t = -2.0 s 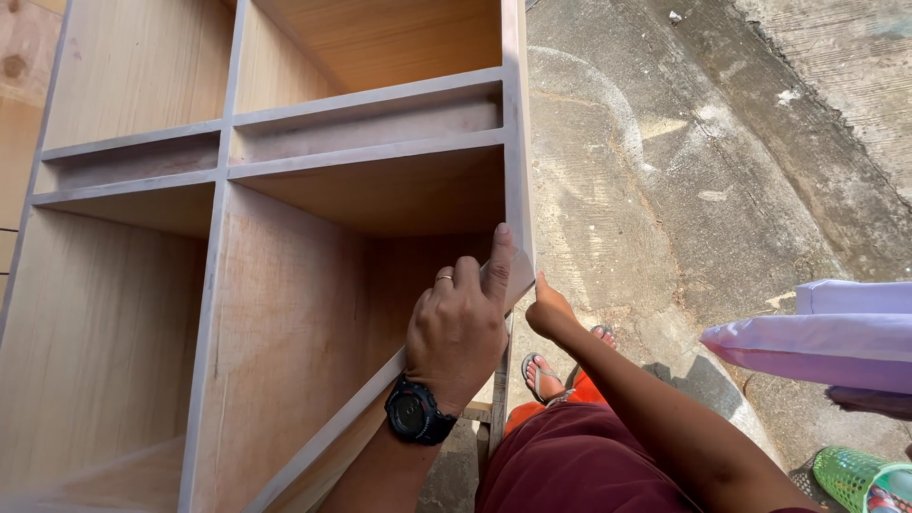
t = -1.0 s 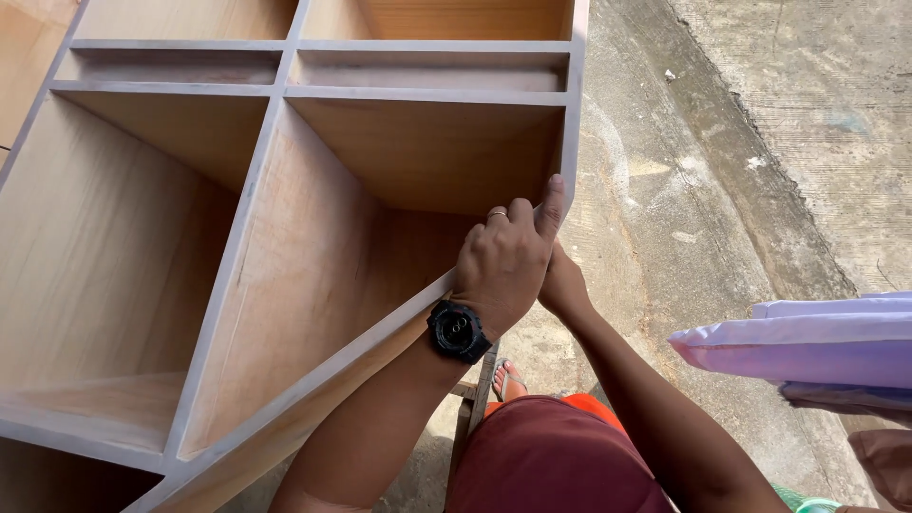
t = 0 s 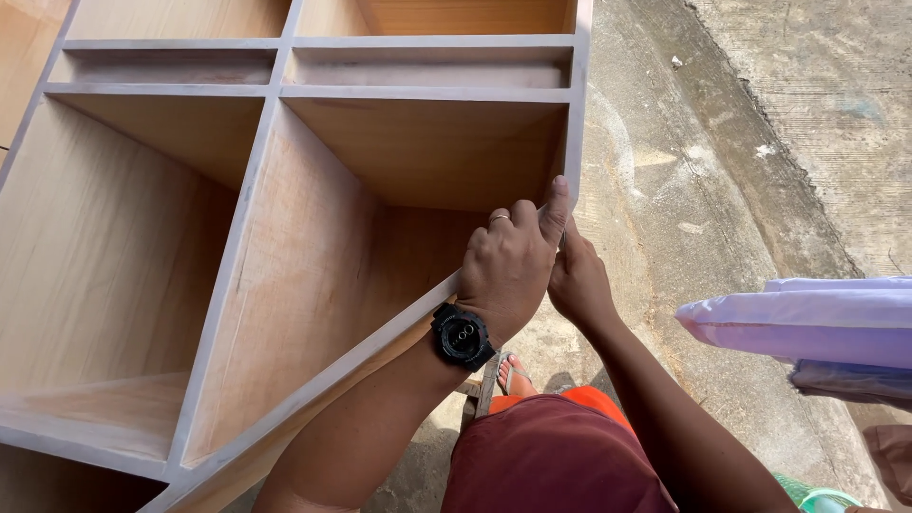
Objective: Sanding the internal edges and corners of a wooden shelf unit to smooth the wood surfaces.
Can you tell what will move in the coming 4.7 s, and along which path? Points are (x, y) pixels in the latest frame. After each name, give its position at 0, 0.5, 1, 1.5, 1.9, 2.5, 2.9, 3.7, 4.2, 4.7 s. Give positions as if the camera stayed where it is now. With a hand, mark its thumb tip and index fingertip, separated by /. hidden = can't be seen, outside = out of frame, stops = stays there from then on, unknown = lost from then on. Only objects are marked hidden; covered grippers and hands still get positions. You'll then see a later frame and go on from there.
small folded dark sandpaper: (559, 241) (563, 229) (567, 223) (569, 214) (575, 208) (577, 187) (547, 256) (559, 244) (565, 240) (544, 236)
left hand: (534, 229)/(560, 177) (529, 228)/(562, 175) (539, 224)/(558, 176) (540, 224)/(553, 179) (538, 226)/(555, 180) (536, 226)/(552, 178) (533, 230)/(553, 180) (547, 251)/(557, 182) stops
right hand: (560, 251)/(561, 199) (568, 260)/(566, 199) (572, 260)/(571, 196) (573, 258)/(578, 195) (575, 241)/(584, 175) (576, 245)/(589, 177) (550, 292)/(559, 236) (538, 284)/(577, 234) (534, 273)/(584, 237) (493, 287)/(555, 237)

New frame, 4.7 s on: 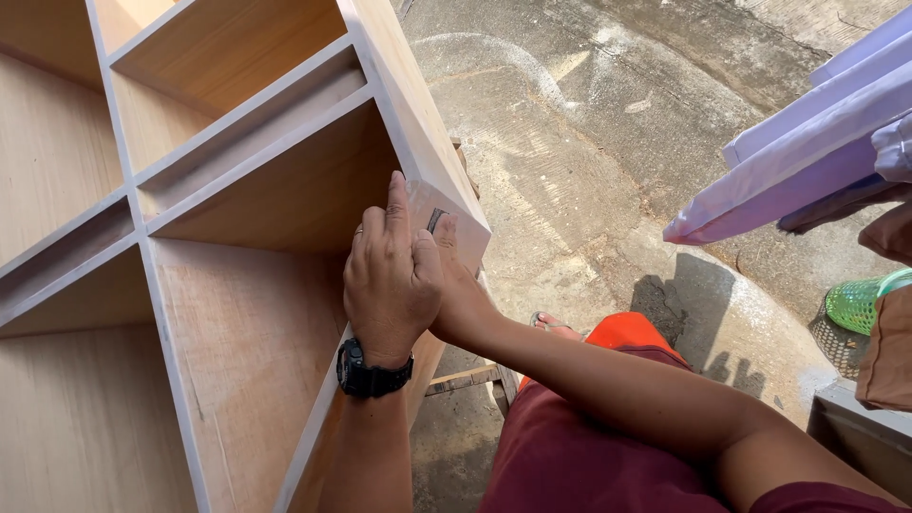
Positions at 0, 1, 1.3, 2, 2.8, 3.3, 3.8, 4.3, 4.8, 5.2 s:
small folded dark sandpaper: (435, 221) (431, 184) (436, 195) (460, 202) (456, 238) (461, 229) (470, 225) (463, 246) (472, 232) (467, 244)
right hand: (412, 292)/(449, 214) (408, 237)/(442, 171) (412, 242)/(449, 179) (463, 246)/(471, 191) (463, 282)/(467, 227) (468, 280)/(471, 223) (469, 252)/(486, 203) (464, 280)/(475, 238) (467, 262)/(487, 225) (441, 286)/(480, 241)

